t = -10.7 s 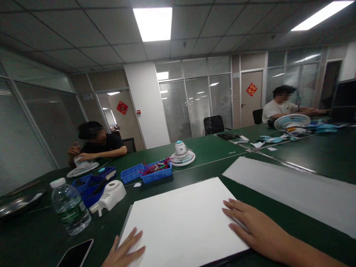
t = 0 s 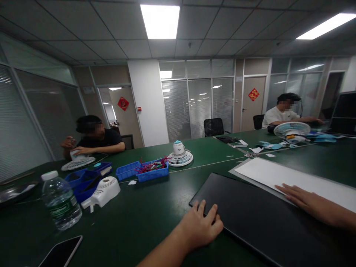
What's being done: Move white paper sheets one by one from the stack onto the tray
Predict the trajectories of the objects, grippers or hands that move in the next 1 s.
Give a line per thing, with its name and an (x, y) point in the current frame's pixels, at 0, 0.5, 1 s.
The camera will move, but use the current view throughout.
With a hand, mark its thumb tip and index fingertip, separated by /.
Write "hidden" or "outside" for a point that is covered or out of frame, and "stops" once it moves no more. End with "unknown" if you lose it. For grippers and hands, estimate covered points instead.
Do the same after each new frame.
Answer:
black glossy flat panel (tray): (267, 222) (222, 221) (177, 220)
opaque white sheet: (295, 182) (287, 183) (287, 183)
right hand: (289, 194)/(279, 187) (293, 195)/(287, 193) unknown

